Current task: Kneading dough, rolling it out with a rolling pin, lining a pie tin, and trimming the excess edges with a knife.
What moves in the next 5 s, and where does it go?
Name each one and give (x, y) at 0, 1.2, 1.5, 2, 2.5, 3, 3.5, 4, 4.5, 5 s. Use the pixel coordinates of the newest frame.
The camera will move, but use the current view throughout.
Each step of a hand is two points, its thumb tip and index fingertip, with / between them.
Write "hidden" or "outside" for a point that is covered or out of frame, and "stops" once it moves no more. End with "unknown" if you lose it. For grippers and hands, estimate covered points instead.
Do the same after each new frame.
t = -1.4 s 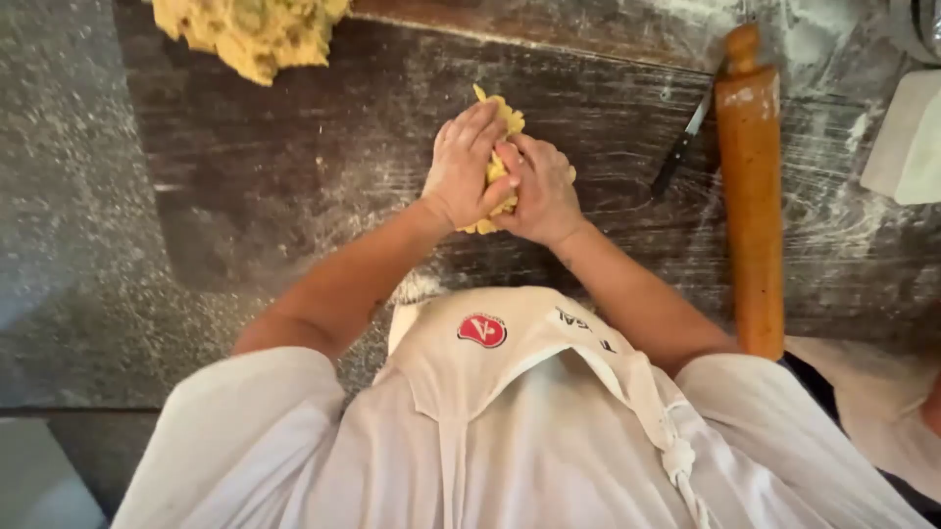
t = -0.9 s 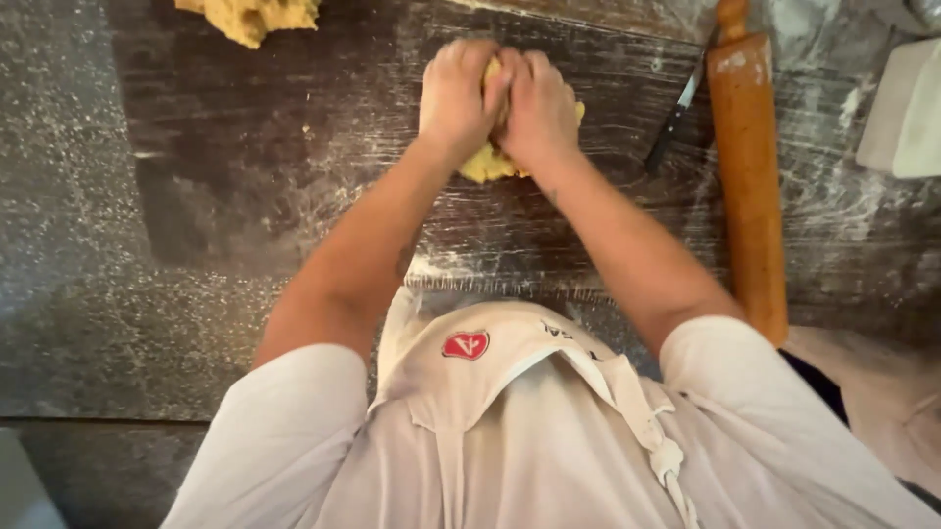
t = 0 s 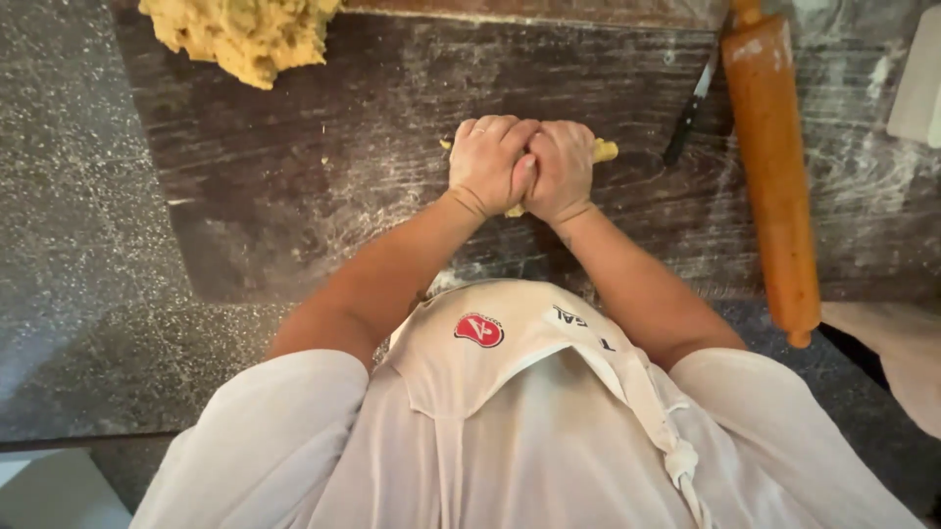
smooth yellow dough portion: (523, 165) (500, 218) (503, 179) (498, 177) (535, 175) (487, 174) (509, 143) (505, 193) (499, 189) (495, 184)
left hand: (534, 161)/(540, 124) (509, 194)/(508, 162) (517, 194)/(510, 150) (509, 186)/(496, 154) (527, 205)/(502, 168) (458, 214)/(465, 168) (513, 116)/(499, 82) (516, 230)/(503, 207) (534, 201)/(520, 154) (402, 140)/(322, 94)
right hand: (523, 154)/(530, 152) (488, 197)/(506, 185) (499, 183)/(509, 180) (525, 184)/(523, 117) (529, 149)/(517, 134) (467, 155)/(473, 145) (566, 256)/(574, 273) (562, 162)/(561, 149) (503, 149)/(509, 144) (508, 150)/(510, 144)

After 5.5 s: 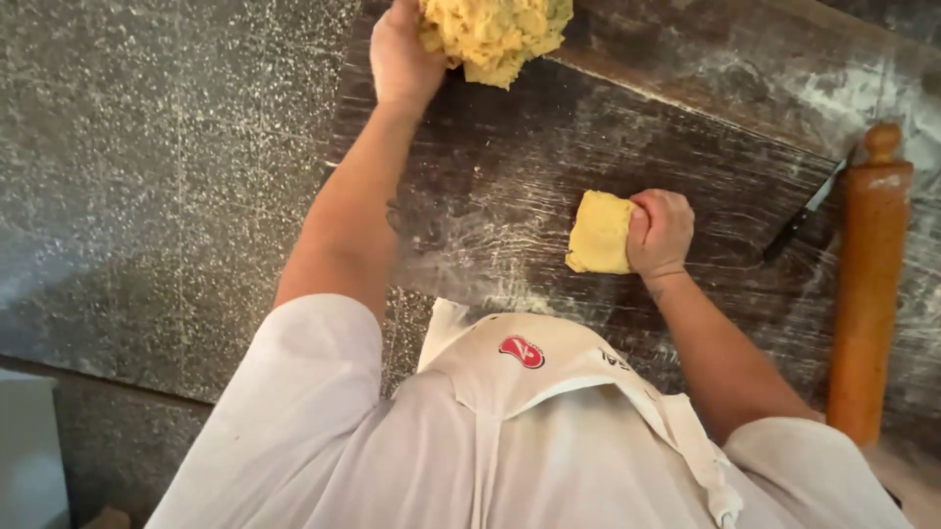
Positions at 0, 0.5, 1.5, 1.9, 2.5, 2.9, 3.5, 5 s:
smooth yellow dough portion: (610, 234) (615, 229) (653, 217) (642, 151) (633, 157) (625, 161) (593, 209) (605, 217)
left hand: (437, 50)/(425, 9) (486, 168)/(487, 144) (700, 191)/(684, 172) (693, 111)/(672, 105) (620, 177)/(631, 140) (646, 104)/(633, 104) (626, 211)/(633, 169) (636, 202)/(653, 162)
right hand: (637, 211)/(633, 204) (640, 207)/(641, 199) (726, 223)/(724, 210) (735, 163)/(727, 161) (615, 166)/(628, 134) (652, 97)/(659, 64) (614, 200)/(618, 176) (632, 193)/(637, 165)

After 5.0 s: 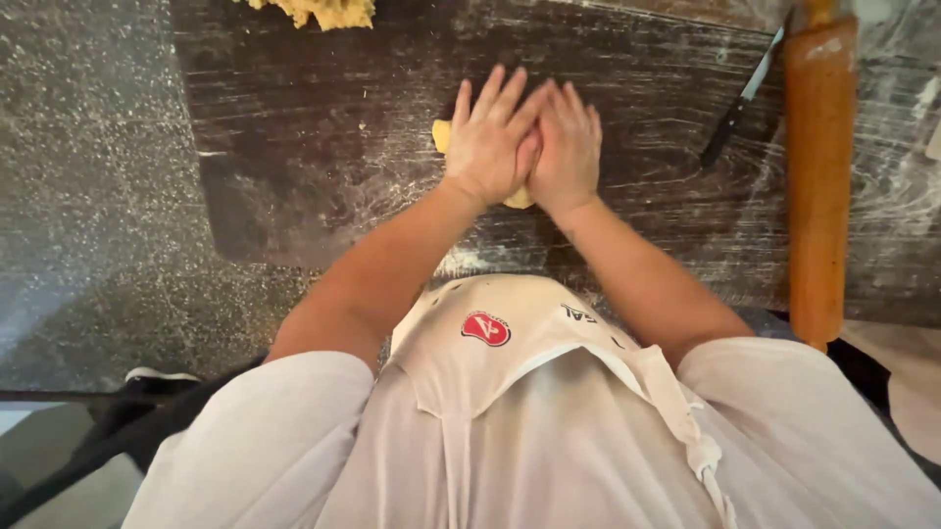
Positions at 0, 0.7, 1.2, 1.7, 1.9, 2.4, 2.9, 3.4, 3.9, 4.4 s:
smooth yellow dough portion: (510, 157) (515, 182) (513, 188) (513, 191) (512, 192) (531, 197) (542, 216) (522, 214) (527, 175) (525, 166)
left hand: (539, 134)/(550, 83) (529, 246)/(525, 171) (534, 273)/(532, 186) unknown
right hand: (532, 124)/(536, 88) (507, 224)/(531, 173) (506, 257)/(536, 193) unknown

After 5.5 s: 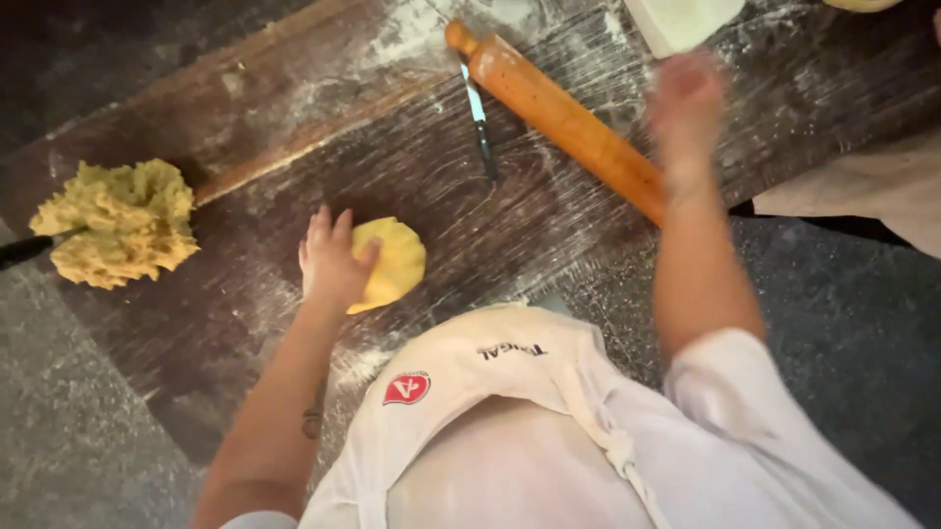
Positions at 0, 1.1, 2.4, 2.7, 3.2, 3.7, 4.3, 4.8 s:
smooth yellow dough portion: (375, 264) (331, 340) (382, 262) (374, 257) (391, 250) (383, 247) stops
left hand: (380, 246)/(351, 213) (337, 341)/(313, 334) (422, 288)/(391, 238) (414, 289)/(384, 231) (397, 277)/(373, 222) (406, 327)/(387, 262) (404, 338)/(386, 280) (412, 333)/(390, 283)

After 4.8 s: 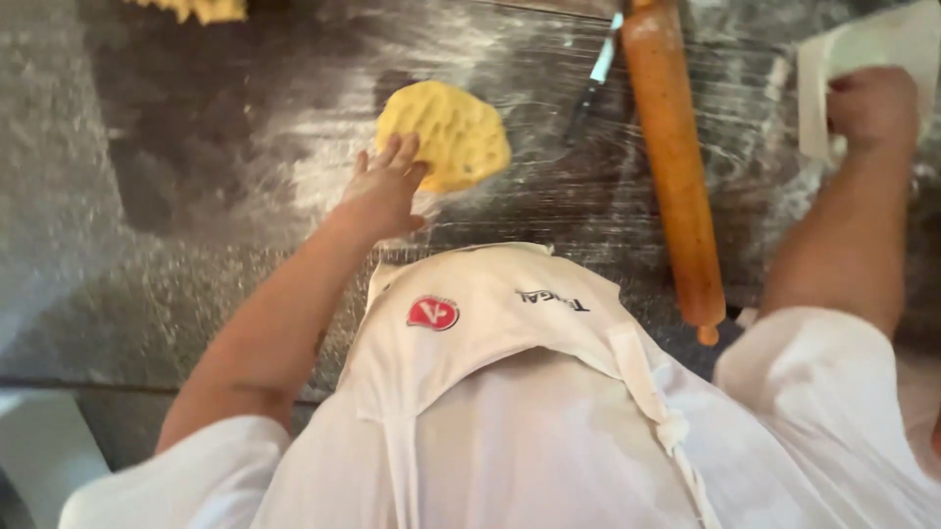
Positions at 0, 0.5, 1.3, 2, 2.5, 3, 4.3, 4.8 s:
wooden rolling pin: (676, 166) (676, 166) (676, 166) (676, 166) (651, 167) (454, 139) (454, 124) (463, 138)
black-handled knife: (595, 81) (595, 81) (595, 81) (595, 81) (595, 81) (609, 62) (724, 50) (724, 50)
left hand: (419, 228)/(425, 169) (422, 192)/(434, 161) (357, 231)/(365, 217) (383, 221)/(392, 206) (372, 187)/(379, 172) (284, 83)/(285, 76) (278, 95)/(284, 109) (278, 113)/(284, 131)
right hand: (829, 108)/(836, 97) (590, 102)/(601, 92) (394, 143)/(396, 153) (484, 147)/(484, 157) (624, 189)/(679, 130) (586, 97)/(625, 86) (648, 109)/(651, 134) (660, 95)/(661, 113)

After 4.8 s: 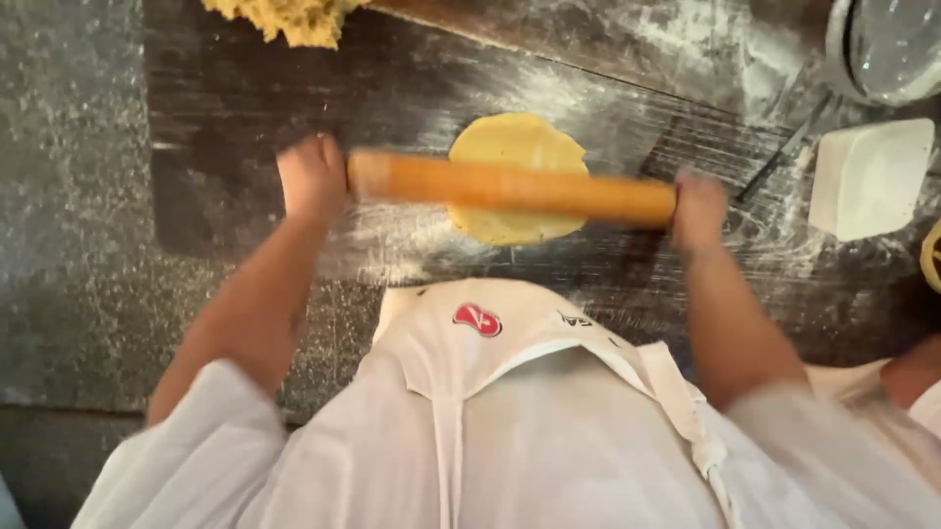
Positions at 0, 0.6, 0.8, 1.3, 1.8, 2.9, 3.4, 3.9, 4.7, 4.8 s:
smooth yellow dough portion: (516, 178) (516, 178) (516, 178) (516, 178) (516, 178) (516, 178) (516, 178) (493, 177) (538, 175) (538, 175)
wooden rolling pin: (513, 188) (510, 164) (504, 208) (511, 136) (495, 241) (514, 131) (563, 182) (679, 217) (517, 190) (528, 184)
left hand: (329, 142)/(330, 159) (318, 100)/(322, 119) (321, 165)/(322, 186) (320, 83)/(320, 101) (326, 198)/(321, 220) (322, 66)/(326, 90) (412, 63)/(416, 79) (471, 108)/(458, 97) (344, 109)/(346, 102) (350, 107)/(352, 114)
right hand: (687, 169)/(683, 183) (693, 147)/(691, 159) (682, 179)/(681, 192) (706, 123)/(697, 141) (664, 226)/(662, 248) (692, 139)/(689, 168) (573, 218)/(602, 163) (657, 230)/(690, 210) (641, 209)/(644, 202) (694, 213)/(682, 233)

